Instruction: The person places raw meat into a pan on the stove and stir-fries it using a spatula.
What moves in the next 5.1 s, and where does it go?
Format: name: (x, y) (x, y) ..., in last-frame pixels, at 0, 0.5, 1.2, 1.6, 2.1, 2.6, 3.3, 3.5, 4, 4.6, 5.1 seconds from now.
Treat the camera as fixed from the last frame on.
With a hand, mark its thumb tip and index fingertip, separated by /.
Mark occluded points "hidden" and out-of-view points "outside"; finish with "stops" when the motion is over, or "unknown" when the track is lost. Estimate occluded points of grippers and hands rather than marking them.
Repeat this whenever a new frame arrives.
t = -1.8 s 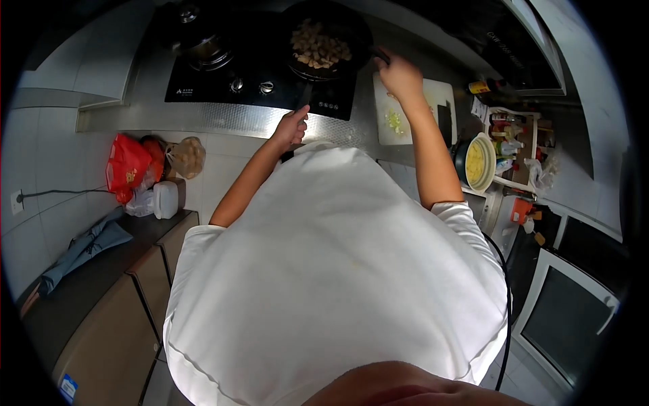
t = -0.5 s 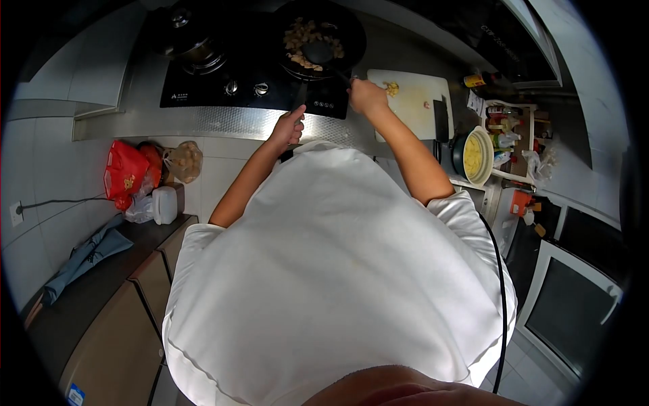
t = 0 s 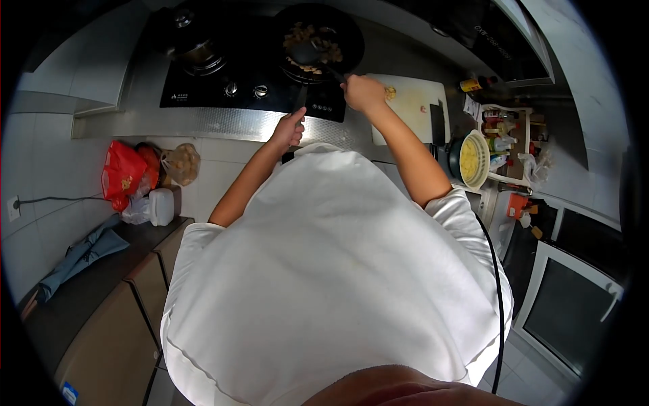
long-handled metal spatula: (331, 70) (326, 74) (337, 54) (329, 54) (345, 51) (341, 60) (346, 72) (346, 71) (347, 73) (337, 79) (335, 78)
right hand: (346, 86)/(350, 85) (344, 93)/(345, 91) (346, 65)/(351, 62) (338, 67)/(344, 68) (351, 61)/(355, 62) (348, 70)/(353, 70) (350, 84)/(359, 88) (354, 86)/(359, 88) (353, 86)/(361, 89) (345, 92)/(353, 96) (344, 93)/(352, 97)

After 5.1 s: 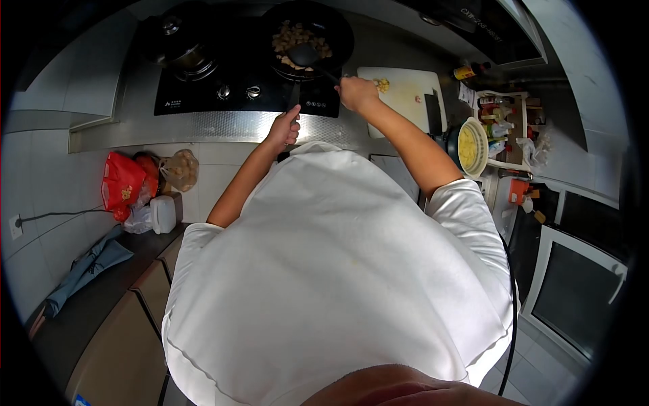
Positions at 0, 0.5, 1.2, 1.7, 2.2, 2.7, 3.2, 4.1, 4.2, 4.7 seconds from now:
long-handled metal spatula: (328, 74) (327, 68) (324, 71) (315, 46) (322, 55) (320, 56) (363, 30) (359, 27) (351, 25) (320, 23)
right hand: (338, 88)/(346, 92) (342, 81)/(351, 84) (337, 81)/(346, 83) (329, 53)/(337, 54) (332, 62)/(344, 66) (332, 64)/(345, 68) (363, 26)/(371, 24) (367, 16)/(362, 11) (362, 12)/(355, 7) (333, 18)/(329, 15)

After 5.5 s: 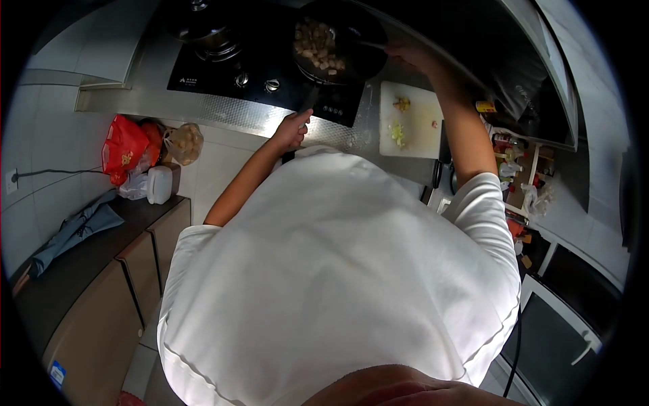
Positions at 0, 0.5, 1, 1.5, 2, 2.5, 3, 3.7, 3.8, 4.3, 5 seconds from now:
long-handled metal spatula: (373, 45) (384, 59) (387, 44) (384, 62) (358, 53) (379, 57) (376, 65) (363, 57) (380, 51) (383, 73) (377, 63)
meat pieces: (318, 47) (322, 50) (326, 57) (330, 64) (328, 46) (330, 46) (330, 56) (328, 45) (329, 47) (324, 56) (325, 60)
right hand: (390, 47)/(389, 50) (399, 50)/(401, 53) (398, 42)/(398, 36) (401, 63)/(389, 51) (370, 68)/(365, 51) (390, 75)/(385, 61) (397, 80)/(387, 64) (371, 73)/(370, 57) (382, 66)/(380, 53) (405, 79)/(393, 63) (393, 75)/(386, 57)

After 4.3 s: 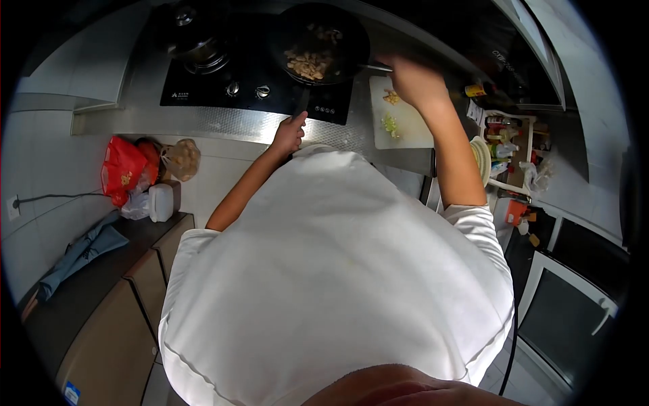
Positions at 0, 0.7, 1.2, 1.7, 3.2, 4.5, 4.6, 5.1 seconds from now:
long-handled metal spatula: (369, 66) (362, 56) (353, 40) (338, 36) (375, 47) (362, 58) (361, 54) (377, 68)
right hand: (390, 68)/(377, 55) (379, 66)/(370, 50) (356, 56)/(356, 45) (353, 49)/(352, 43) (390, 37)/(386, 41) (372, 75)/(369, 62) (366, 70)/(365, 56) (398, 80)/(390, 63)

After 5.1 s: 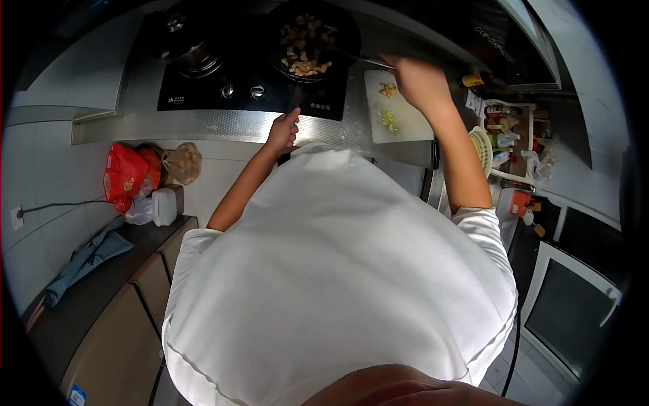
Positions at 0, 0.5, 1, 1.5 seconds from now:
long-handled metal spatula: (367, 60) (341, 46) (353, 64) (327, 33)
right hand: (389, 71)/(380, 54) (349, 62)/(347, 49) (375, 69)/(368, 56) (339, 48)/(332, 37)

